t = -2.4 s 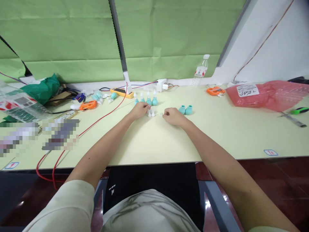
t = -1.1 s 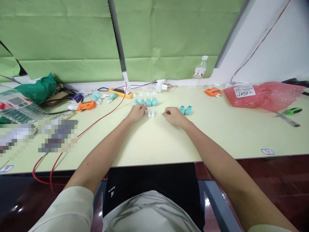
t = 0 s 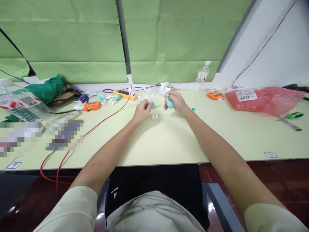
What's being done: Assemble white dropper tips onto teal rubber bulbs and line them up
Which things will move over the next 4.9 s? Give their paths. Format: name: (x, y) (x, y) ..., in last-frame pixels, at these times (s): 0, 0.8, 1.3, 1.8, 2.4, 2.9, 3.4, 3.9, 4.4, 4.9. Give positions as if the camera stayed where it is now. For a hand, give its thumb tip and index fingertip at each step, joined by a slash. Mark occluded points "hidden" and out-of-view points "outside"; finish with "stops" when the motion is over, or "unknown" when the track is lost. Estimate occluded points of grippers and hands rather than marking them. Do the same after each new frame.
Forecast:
teal rubber bulb: (169, 103) (172, 119) (170, 112) (171, 110) (172, 112) (173, 115) (172, 114) (176, 111) (184, 104) (182, 106)
white dropper tip: (168, 91) (162, 112) (161, 106) (163, 107) (162, 108) (162, 110) (163, 107) (172, 100) (175, 97) (178, 95)
left hand: (152, 104)/(150, 108) (162, 107)/(157, 113) (162, 108)/(158, 111) (161, 111)/(161, 103) (164, 109)/(161, 103) (166, 111)/(160, 108) (163, 107)/(161, 104) (160, 106)/(161, 105) (170, 111)/(173, 112) (166, 115)/(170, 117)
right hand: (168, 99)/(167, 98) (164, 116)/(163, 118) (162, 111)/(161, 106) (162, 110)/(163, 110) (162, 110)/(163, 110) (162, 112)/(162, 111) (162, 109)/(163, 108) (168, 102)/(169, 102) (179, 90)/(179, 92) (176, 92)/(178, 94)

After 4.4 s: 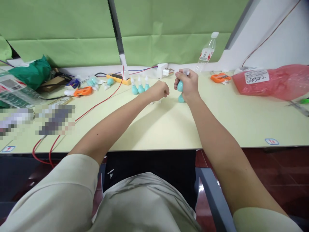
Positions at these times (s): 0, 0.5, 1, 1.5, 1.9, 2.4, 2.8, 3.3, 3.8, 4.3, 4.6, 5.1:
teal rubber bulb: (180, 86) (178, 88) (177, 89) (177, 90) (177, 90) (176, 90) (166, 99) (166, 97) (164, 99) (163, 101) (157, 103) (155, 101)
white dropper tip: (169, 78) (173, 75) (172, 75) (171, 76) (171, 76) (170, 77) (155, 93) (139, 94) (144, 102) (145, 102) hidden hidden
left hand: (166, 96)/(169, 97) (162, 100)/(166, 102) (160, 99)/(165, 103) (160, 99)/(164, 102) (161, 99)/(164, 102) (160, 97)/(164, 101) (155, 97)/(159, 92) (140, 97)/(141, 95) (143, 104)/(144, 103) (143, 104)/(145, 101) (145, 96)/(146, 93) (152, 99)/(147, 99)
right hand: (174, 69)/(176, 72) (171, 72)/(174, 75) (170, 75)/(173, 77) (169, 75)/(173, 78) (169, 77)/(172, 78) (169, 77)/(172, 79) (155, 94)/(158, 95) (155, 89)/(160, 92) (155, 91)/(159, 95) (153, 94)/(158, 98) (152, 104)/(151, 100) (150, 105)/(152, 104)

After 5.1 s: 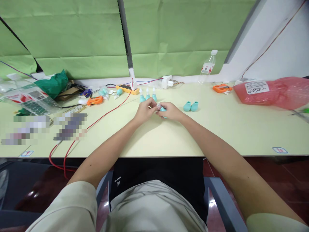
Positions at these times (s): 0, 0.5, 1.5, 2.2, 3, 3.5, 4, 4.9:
teal rubber bulb: (163, 110) (163, 109) (166, 114) stops

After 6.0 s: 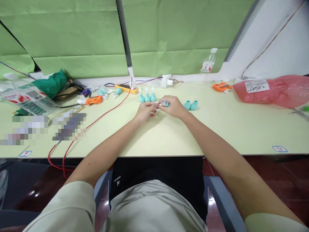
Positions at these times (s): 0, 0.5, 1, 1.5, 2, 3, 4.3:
teal rubber bulb: (167, 104) (172, 104) (172, 106) (173, 104) (173, 104) (173, 104) (161, 109)
left hand: (160, 105)/(159, 107) (145, 99)/(146, 102) (144, 100)/(145, 103) (144, 100)/(145, 103) (145, 100)/(145, 103) (145, 101)/(146, 103) (159, 103)/(155, 106)
right hand: (160, 107)/(159, 106) (172, 109)/(170, 108) (171, 113)/(171, 111) (172, 114)/(172, 110) (170, 112)/(172, 107) (170, 111)/(172, 105) (156, 112)/(158, 114)

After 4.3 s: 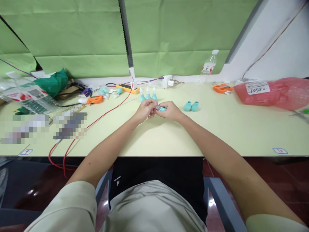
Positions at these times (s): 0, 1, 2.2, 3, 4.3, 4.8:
teal rubber bulb: (162, 109) (171, 100) (169, 102) (169, 103) (171, 100) (186, 93)
left hand: (160, 103)/(156, 107) (146, 95)/(143, 96) (146, 104)/(148, 98) (150, 105)/(154, 103) (146, 103)/(149, 102) (147, 104)/(150, 103)
right hand: (156, 112)/(159, 114) (164, 101)/(167, 102) (163, 104)/(166, 105) (163, 104)/(165, 106) (163, 99)/(164, 102) (182, 89)/(186, 89)

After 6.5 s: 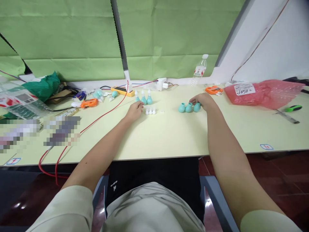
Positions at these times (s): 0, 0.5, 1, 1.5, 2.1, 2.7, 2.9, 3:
teal rubber bulb with white tip: (149, 100) (149, 100) (149, 100) (149, 100) (149, 100) (149, 100) (154, 94) (154, 99)
right hand: (192, 100)/(190, 101) (195, 98)/(192, 99) (193, 98)/(190, 98) (192, 99)/(190, 99) (160, 104)/(153, 100) (150, 98)/(146, 98) (155, 93)/(152, 90) (153, 97)/(152, 89)

